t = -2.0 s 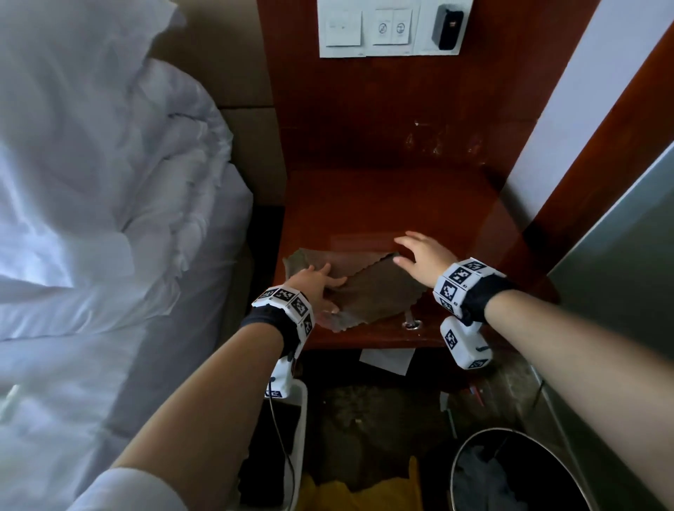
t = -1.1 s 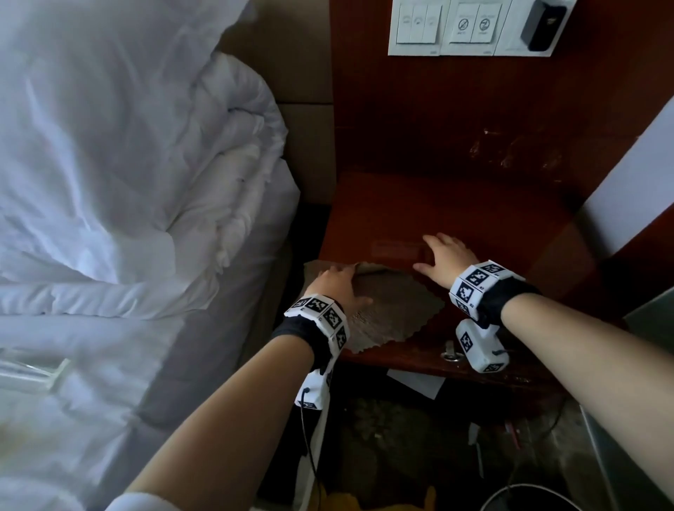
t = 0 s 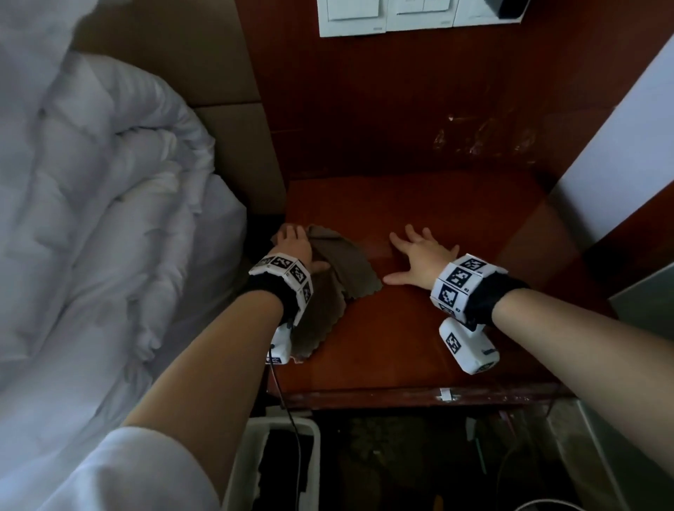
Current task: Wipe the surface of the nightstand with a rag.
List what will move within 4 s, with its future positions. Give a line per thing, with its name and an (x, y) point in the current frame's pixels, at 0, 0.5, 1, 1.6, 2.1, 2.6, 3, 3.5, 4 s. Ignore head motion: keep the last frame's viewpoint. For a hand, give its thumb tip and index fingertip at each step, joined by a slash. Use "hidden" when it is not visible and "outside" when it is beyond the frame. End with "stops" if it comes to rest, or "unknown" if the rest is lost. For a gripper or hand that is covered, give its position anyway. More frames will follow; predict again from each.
brown cleaning rag: (332, 279) (331, 243) (332, 223) (338, 236) (343, 275) (382, 280) (454, 280) (452, 289) (459, 287)
left hand: (326, 264)/(297, 224) (329, 227)/(302, 194) (330, 208)/(303, 179) (331, 240)/(305, 205) (342, 287)/(316, 243) (409, 294)/(382, 243) (495, 299)/(471, 244) (427, 280)/(399, 234) (374, 296)/(351, 250)
right hand: (383, 281)/(390, 232) (382, 279)/(389, 231) (381, 276)/(388, 230) (380, 276)/(387, 229) (386, 284)/(388, 231) (467, 268)/(473, 237) (559, 302)/(563, 269) (480, 290)/(481, 249) (445, 293)/(439, 258)

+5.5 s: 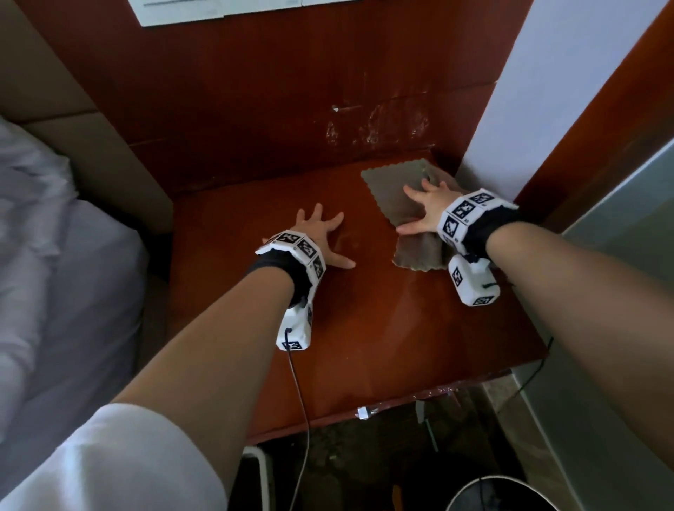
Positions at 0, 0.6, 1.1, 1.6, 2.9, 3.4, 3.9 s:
brown cleaning rag: (413, 211) (406, 182) (407, 190) (411, 251) (356, 335) (330, 284) (313, 237)
left hand: (353, 267)/(342, 211) (353, 254)/(343, 200) (351, 251)/(342, 197) (349, 250)/(340, 199) (269, 386)/(255, 307) (259, 341)/(240, 270) (258, 298)/(241, 236)
right hand: (395, 231)/(404, 184) (387, 198)/(402, 154) (387, 210)/(399, 167) (383, 281)/(390, 223) (298, 378)/(314, 294) (281, 323)/(293, 252) (270, 268)/(282, 211)

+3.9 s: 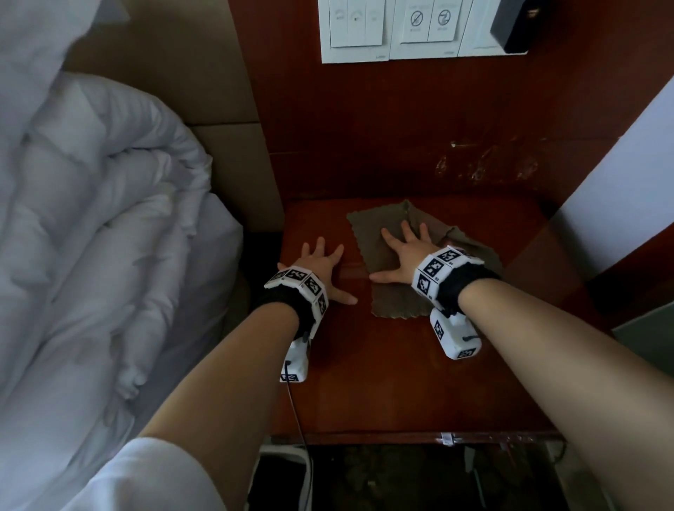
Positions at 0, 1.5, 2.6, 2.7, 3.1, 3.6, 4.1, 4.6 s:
brown cleaning rag: (411, 258) (425, 279) (540, 329) (540, 330) (543, 337) (562, 385) (552, 418) (583, 407)
left hand: (355, 305)/(343, 245) (355, 284)/(343, 232) (444, 330)/(435, 268) (443, 329)/(434, 266) (445, 332)/(433, 274) (447, 400)/(431, 330) (433, 455)/(425, 373) (428, 446)/(427, 371)
right hand: (368, 279)/(382, 229) (387, 307)/(395, 252) (505, 355)/(517, 295) (506, 357)/(518, 297) (507, 363)/(519, 303) (520, 415)/(529, 354) (519, 432)/(531, 379) (563, 432)/(574, 370)

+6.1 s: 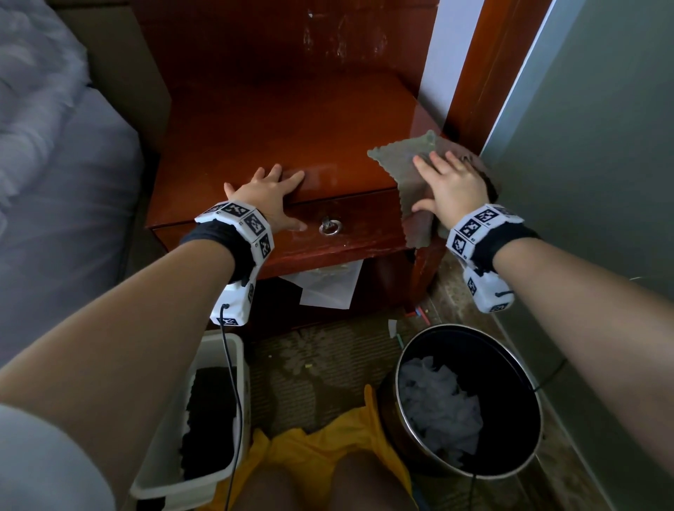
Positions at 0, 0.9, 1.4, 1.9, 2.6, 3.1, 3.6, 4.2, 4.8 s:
brown cleaning rag: (424, 181) (284, 201) (282, 205) (274, 207) (204, 228) (278, 194) (296, 204) (292, 199) (377, 190)
left hand: (307, 226)/(302, 167) (248, 241)/(221, 167) (305, 224)/(293, 156) (290, 225)/(296, 164) (214, 238)/(198, 178) (339, 205)/(322, 159) (299, 219)/(274, 152) (223, 209)/(197, 179) (278, 188)/(256, 172)
right hand: (412, 210)/(420, 159) (243, 234)/(249, 176) (329, 178)/(329, 160) (362, 183)/(355, 167) (319, 190)/(316, 181) (384, 193)/(377, 178) (328, 187)/(323, 159) (274, 207)/(267, 182) (370, 199)/(374, 148)

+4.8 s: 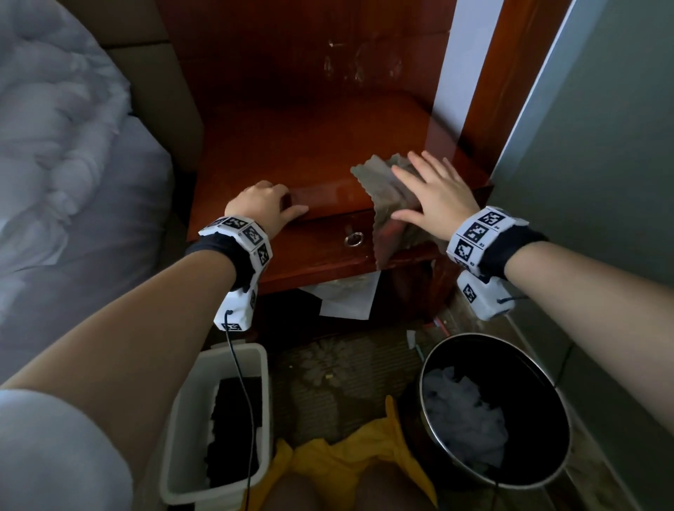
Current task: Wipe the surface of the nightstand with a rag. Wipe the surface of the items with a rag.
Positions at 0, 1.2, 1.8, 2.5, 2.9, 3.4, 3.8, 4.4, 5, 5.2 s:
brown cleaning rag: (400, 203) (387, 217) (387, 217) (387, 217) (387, 217) (387, 217) (383, 204) (352, 1) outside outside
acrylic sign stand with blue notice: hidden outside outside outside outside (201, 161) (263, 141) outside outside outside
left hand: (306, 203)/(285, 189) outside outside outside outside (164, 116)/(146, 127) (230, 111)/(221, 120) outside outside outside
right hand: (393, 212)/(395, 165) outside outside outside outside (336, 103)/(346, 100) (373, 186)/(388, 164) outside outside outside

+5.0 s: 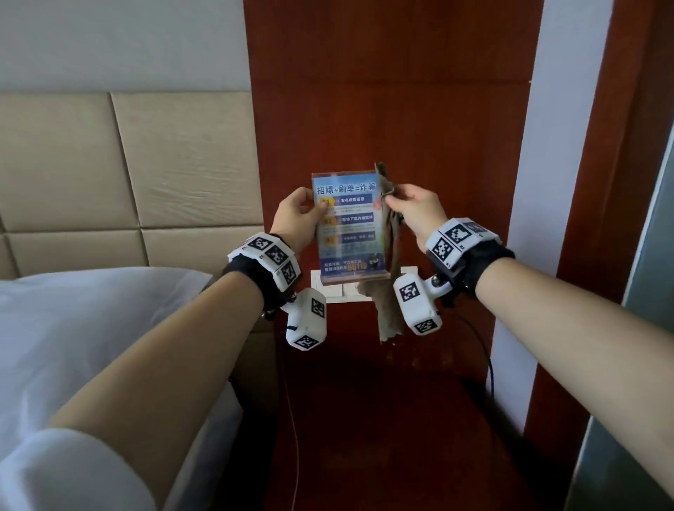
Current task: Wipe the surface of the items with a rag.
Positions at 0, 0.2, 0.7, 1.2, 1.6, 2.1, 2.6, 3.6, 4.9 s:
brown cleaning rag: (386, 263) (378, 238) (374, 256) (392, 235) (380, 276) (389, 228) (371, 279) (328, 301) (353, 244)
acrylic sign stand with blue notice: (350, 227) (340, 202) (334, 190) (341, 191) (330, 186) (343, 197) (335, 188) (324, 187) (319, 222)
left hand: (330, 199)/(326, 203) (320, 176)/(316, 178) (308, 164)/(307, 163) (317, 161)/(316, 164) (305, 156)/(305, 156) (321, 166)/(321, 167) (312, 159)/(311, 159) (299, 159)/(300, 160) (313, 190)/(312, 186)
right hand: (386, 200)/(383, 193) (376, 178)/(371, 170) (375, 200)/(373, 190) (378, 154)/(368, 154) (364, 212)/(355, 210) (373, 142)/(362, 147) (340, 219)/(329, 221) (318, 237)/(306, 232) (330, 152)/(320, 153)

